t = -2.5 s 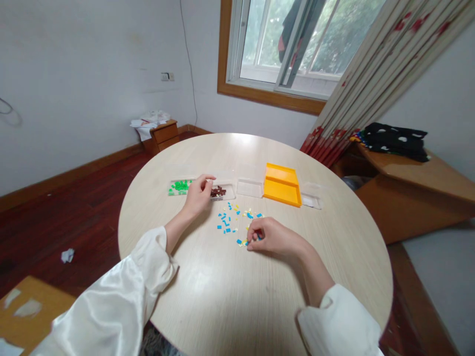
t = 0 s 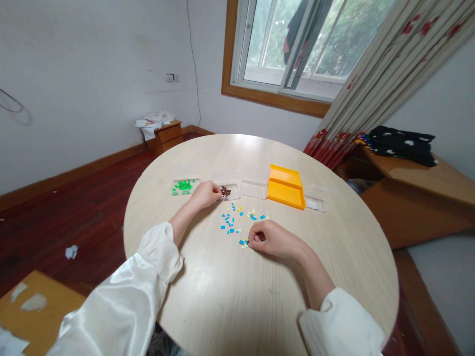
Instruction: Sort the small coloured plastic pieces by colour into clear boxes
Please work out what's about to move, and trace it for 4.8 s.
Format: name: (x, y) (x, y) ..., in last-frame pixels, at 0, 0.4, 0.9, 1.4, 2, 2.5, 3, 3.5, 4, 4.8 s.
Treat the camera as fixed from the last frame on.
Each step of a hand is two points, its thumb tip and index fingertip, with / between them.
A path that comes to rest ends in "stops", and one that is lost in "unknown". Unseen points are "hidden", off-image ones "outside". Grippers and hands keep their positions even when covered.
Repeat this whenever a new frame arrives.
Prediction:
clear box of brown pieces: (226, 192) (226, 192) (226, 192) (226, 192) (226, 192) (225, 192) (220, 189) (210, 186) stops
small brown plastic piece: (248, 242) (249, 235) (255, 214) (249, 214) (224, 190) hidden hidden hidden hidden hidden
left hand: (219, 195)/(219, 201) (221, 190)/(221, 194) (243, 215)/(245, 219) (250, 217)/(249, 218) (222, 192)/(224, 192) (221, 202)/(221, 193) (212, 193)/(209, 192) (204, 191)/(201, 193) (211, 188)/(213, 187) (222, 218)/(224, 219)
right hand: (254, 244)/(252, 249) (251, 236)/(252, 242) (258, 216)/(257, 219) (251, 216)/(248, 218) (262, 210)/(256, 199) (264, 210)/(260, 198) (277, 210)/(267, 208) (266, 219)/(261, 218) (269, 210)/(264, 206) (265, 223)/(266, 226)

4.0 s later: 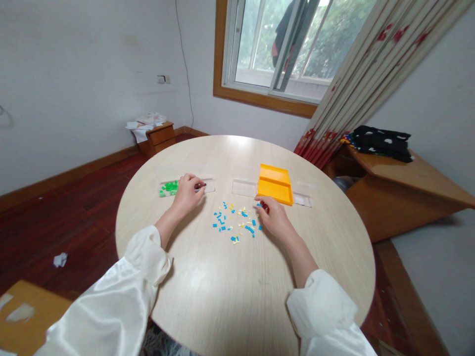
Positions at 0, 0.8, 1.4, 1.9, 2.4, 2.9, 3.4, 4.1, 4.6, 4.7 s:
handful of small blue plastic pieces: hidden hidden hidden (229, 212) (232, 214) (220, 206) (219, 206) (225, 203) (227, 214) (229, 215)
left hand: (203, 188)/(204, 187) (214, 217)/(216, 217) (223, 205)/(224, 205) (231, 210)/(237, 210) (232, 209)/(238, 210) (225, 202)/(224, 201) (224, 200)/(221, 200) (225, 203)/(228, 201) (232, 207)/(237, 212) (231, 209)/(238, 212)
right hand: (258, 207)/(254, 203) (255, 219)/(256, 223) (254, 221)/(252, 224) (249, 205)/(249, 207) (240, 208)/(230, 204) (251, 220)/(248, 224) (255, 231)/(245, 232) (246, 226)/(241, 228) (244, 212)/(238, 210) (244, 212)/(237, 209)

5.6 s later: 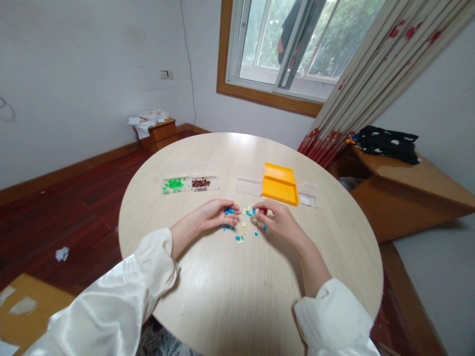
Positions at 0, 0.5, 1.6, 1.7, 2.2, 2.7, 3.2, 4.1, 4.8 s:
left hand: (234, 206)/(238, 209) (233, 205)/(233, 207) (233, 204)/(230, 205) (232, 204)/(229, 205) (232, 204)/(229, 205) (232, 204)/(235, 202) stops
right hand: (256, 215)/(252, 212) (254, 210)/(251, 211) (251, 216)/(249, 214) (251, 216)/(248, 215) (250, 216)/(245, 216) (249, 216)/(245, 217) (251, 217)/(248, 217) (251, 217)/(249, 218) (250, 219)/(244, 218)

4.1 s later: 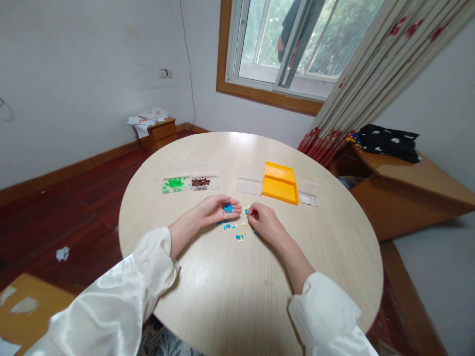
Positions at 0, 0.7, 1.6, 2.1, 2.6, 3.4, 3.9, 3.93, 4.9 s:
clear box for blue pieces: (249, 185) (249, 185) (249, 185) (249, 185) (249, 185) (249, 185) (249, 185) (248, 186) (230, 198)
handful of small blue plastic pieces: (228, 208) (227, 208) (225, 206) (227, 208) (229, 209) (226, 207) (224, 207) (223, 207) (214, 191)
left hand: (232, 203)/(237, 201) (233, 203)/(238, 203) (230, 201)/(234, 199) (230, 203)/(236, 201) (233, 206)/(239, 203) (230, 201)/(233, 199) (234, 205)/(231, 204) (233, 204)/(229, 203) (212, 175)/(221, 180)
right hand: (251, 216)/(249, 217) (250, 218)/(244, 217) (250, 220)/(245, 219) (253, 212)/(247, 210) (252, 206)/(246, 205) (253, 208)/(249, 209) (252, 197)/(251, 185) (252, 197)/(251, 185) (243, 211)/(231, 200)

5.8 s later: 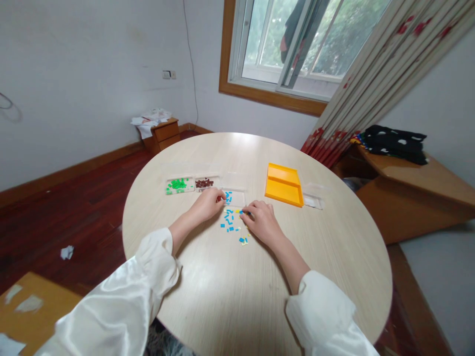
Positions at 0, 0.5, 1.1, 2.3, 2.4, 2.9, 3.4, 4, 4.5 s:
small blue plastic piece: (241, 212) (242, 213) (247, 197) hidden hidden hidden hidden hidden hidden
small blue plastic piece: hidden hidden hidden hidden hidden (221, 212) (222, 212) (223, 213) (227, 194)
left hand: (224, 201)/(228, 204) (228, 203)/(232, 204) (229, 212)/(230, 215) (226, 192)/(228, 193) (227, 191)/(226, 196) (220, 208)/(222, 211) (217, 213)/(219, 215) (219, 214)/(223, 217) (226, 195)/(228, 196)
right hand: (242, 214)/(241, 213) (243, 214)/(243, 216) (250, 197)/(247, 198) (233, 214)/(228, 212) (233, 213)/(230, 213) (234, 214)/(235, 215) (238, 206)/(237, 209) (242, 209)/(238, 210) (239, 215)/(238, 218)

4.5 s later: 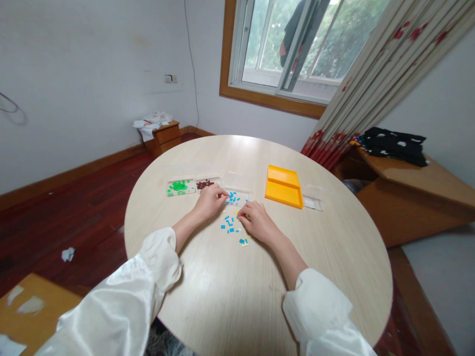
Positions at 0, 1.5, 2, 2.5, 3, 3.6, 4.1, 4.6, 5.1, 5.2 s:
small blue plastic piece: hidden hidden hidden hidden (227, 218) (224, 217) (226, 216) (229, 194) hidden hidden
small blue plastic piece: hidden hidden hidden hidden hidden (231, 220) (231, 220) (231, 218) (238, 213) (243, 203)
left hand: (226, 196)/(229, 198) (226, 218)/(225, 221) (223, 220)/(226, 222) (223, 221)/(226, 223) (223, 219)/(225, 222) (222, 220)/(224, 220) (221, 219)/(224, 223) (227, 194)/(230, 195) (225, 217)/(231, 221) (225, 221)/(231, 222)
right hand: (239, 217)/(238, 220) (251, 216)/(250, 218) (252, 218)/(251, 218) (254, 198)/(252, 199) (258, 197)/(257, 187) (260, 197)/(258, 187) (259, 198)/(255, 189) (235, 220)/(230, 221) (239, 213)/(238, 216) (245, 204)/(243, 207)

